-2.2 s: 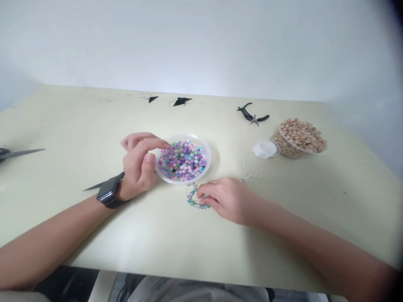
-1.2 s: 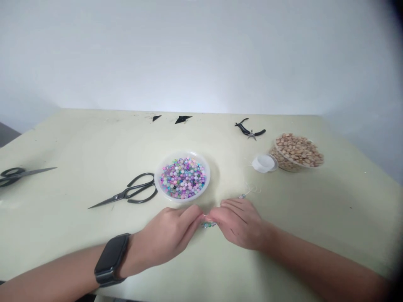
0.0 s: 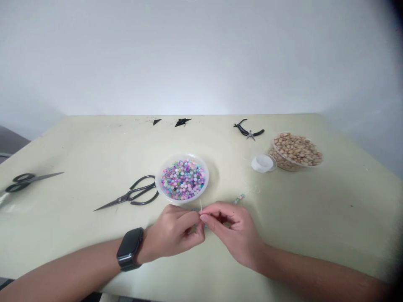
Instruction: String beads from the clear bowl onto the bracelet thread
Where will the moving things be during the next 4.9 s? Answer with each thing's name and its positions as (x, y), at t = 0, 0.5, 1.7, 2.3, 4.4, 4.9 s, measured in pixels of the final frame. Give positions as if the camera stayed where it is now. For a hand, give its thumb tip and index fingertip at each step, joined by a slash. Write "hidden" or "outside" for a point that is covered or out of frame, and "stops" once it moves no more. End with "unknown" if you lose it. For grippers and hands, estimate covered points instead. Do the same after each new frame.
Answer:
beaded bracelet thread: (217, 217) (213, 223) (217, 205) (216, 211) (209, 222) (207, 220)
left hand: (198, 222)/(192, 234) (201, 224)/(198, 222) (205, 220)/(206, 223) (206, 226)/(205, 226) (200, 247)/(209, 237) unknown
right hand: (203, 217)/(200, 220) (204, 228)/(205, 229) (209, 227)/(200, 207) (207, 227)/(203, 211) unknown

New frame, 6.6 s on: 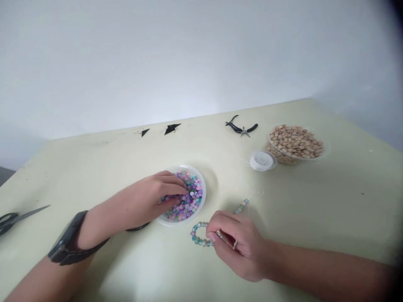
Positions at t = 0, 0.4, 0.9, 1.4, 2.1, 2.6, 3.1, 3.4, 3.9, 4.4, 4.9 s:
thin beading needle: (225, 239) (223, 236) (223, 236) (222, 236) (221, 233) (221, 231) stops
left hand: (178, 197)/(192, 194) (165, 201)/(181, 198) unknown

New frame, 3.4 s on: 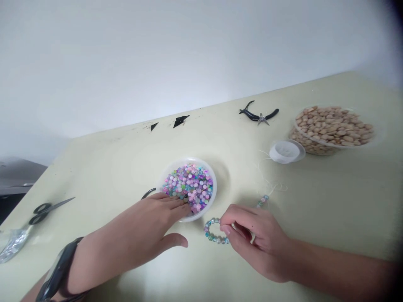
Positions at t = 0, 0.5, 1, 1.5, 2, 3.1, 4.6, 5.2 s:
left hand: (186, 240)/(201, 210) (185, 241)/(200, 210) (183, 243)/(190, 208) (180, 240)/(191, 205) (179, 246)/(197, 208) (176, 231)/(188, 204) (174, 236)/(192, 204) (174, 199)/(175, 199)

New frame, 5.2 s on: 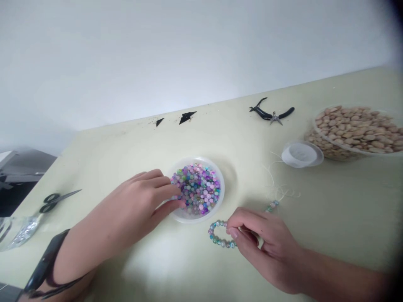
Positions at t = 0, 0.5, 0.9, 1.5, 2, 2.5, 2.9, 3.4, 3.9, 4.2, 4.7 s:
beaded bracelet thread: (224, 243) (224, 243) (224, 243) (224, 242) (224, 243) (226, 246) (229, 257) (219, 267) (233, 263) stops
small shiny bead: hidden hidden hidden hidden (195, 181) (203, 197) (207, 233) (191, 255) (203, 262) (206, 261) (208, 259)
thin beading needle: (247, 232) (247, 233) (247, 232) (247, 232) (246, 233) (246, 232) (220, 226) (204, 248) (210, 263) stops
left hand: (180, 200)/(181, 200) (195, 192)/(199, 189) (187, 186)/(191, 185) (189, 184)/(194, 180) (193, 181)/(194, 182) (200, 201)/(202, 198) (201, 234)/(207, 238) (195, 261)/(193, 257) (205, 270)/(203, 261) (209, 269)/(208, 263) (209, 267)/(210, 261)
right hand: (235, 231)/(239, 243) (236, 231)/(238, 243) (236, 230)/(238, 242) (235, 229)/(239, 241) (236, 229)/(238, 241) (234, 232)/(235, 242) (228, 231)/(227, 237) (211, 255)/(212, 262) (216, 267)/(216, 279) (218, 270)/(213, 273) (218, 269)/(216, 277)

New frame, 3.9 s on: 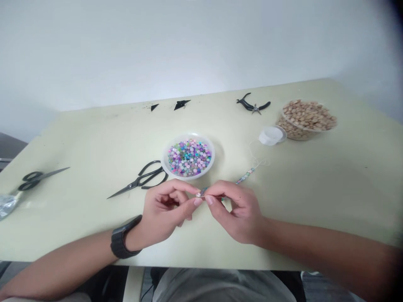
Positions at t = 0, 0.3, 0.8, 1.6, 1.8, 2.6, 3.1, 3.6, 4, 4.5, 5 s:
beaded bracelet thread: (220, 195) (220, 194) (220, 195) (211, 191) stops
small shiny bead: (198, 195) (200, 196) (202, 196) (199, 203) (199, 205) (201, 204) (201, 204) (200, 205) (201, 207) stops
thin beading needle: (204, 197) (205, 197) (206, 197) (204, 205) (205, 204) (207, 205) (206, 206) (206, 205) (206, 207) stops
left hand: (200, 201)/(199, 194) (203, 202)/(203, 195) (202, 202)/(203, 196) (201, 209)/(201, 209) (203, 212)/(202, 211) stops
right hand: (208, 198)/(208, 206) (209, 200)/(206, 203) (209, 200)/(208, 205) (209, 207)/(211, 213) (210, 205)/(212, 212) (210, 208)/(212, 215) (210, 207)/(212, 214) (210, 208)/(212, 215) (211, 208)/(213, 215) stops

